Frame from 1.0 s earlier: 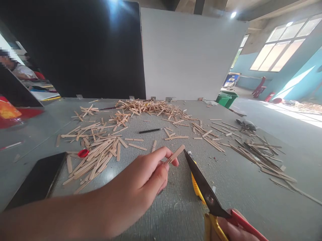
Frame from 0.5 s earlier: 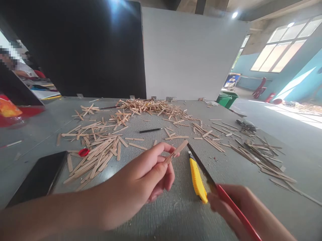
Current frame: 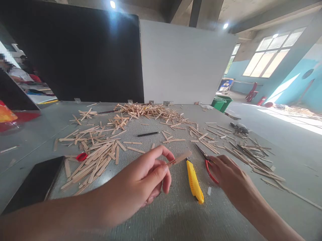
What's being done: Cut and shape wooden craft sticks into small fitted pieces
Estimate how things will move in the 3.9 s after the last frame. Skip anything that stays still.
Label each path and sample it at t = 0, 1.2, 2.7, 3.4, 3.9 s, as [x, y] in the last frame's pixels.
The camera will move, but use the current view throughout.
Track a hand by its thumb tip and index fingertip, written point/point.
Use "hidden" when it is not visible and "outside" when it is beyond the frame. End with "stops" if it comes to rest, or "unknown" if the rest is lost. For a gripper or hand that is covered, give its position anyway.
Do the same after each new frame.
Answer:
yellow and black utility knife: [194, 181] [191, 172] [185, 171] [187, 174] [188, 174]
wooden craft stick: [178, 159] [168, 158] stops
left hand: [170, 164]/[176, 166] [175, 161]/[173, 163] [173, 168]/[175, 161] [172, 169]/[175, 160] [171, 167]/[174, 158]
right hand: [214, 166]/[207, 167] [195, 179]/[188, 167] [197, 195]/[187, 172] [193, 186]/[184, 172] [194, 186]/[187, 170]

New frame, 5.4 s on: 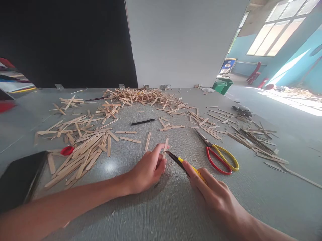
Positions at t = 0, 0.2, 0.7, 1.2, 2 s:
yellow and black utility knife: [189, 169] [189, 169] [187, 173] [188, 172] [194, 157]
wooden craft stick: [166, 150] [166, 151] [166, 151] [163, 145] [170, 133]
left hand: [169, 159]/[171, 152] [168, 159]/[171, 152] [169, 160]/[172, 151] [171, 151]/[169, 148] [169, 141]/[170, 143]
right hand: [199, 185]/[186, 162] [196, 184]/[185, 162] [193, 178]/[183, 163] [192, 180]/[183, 162] [198, 164]/[190, 149]

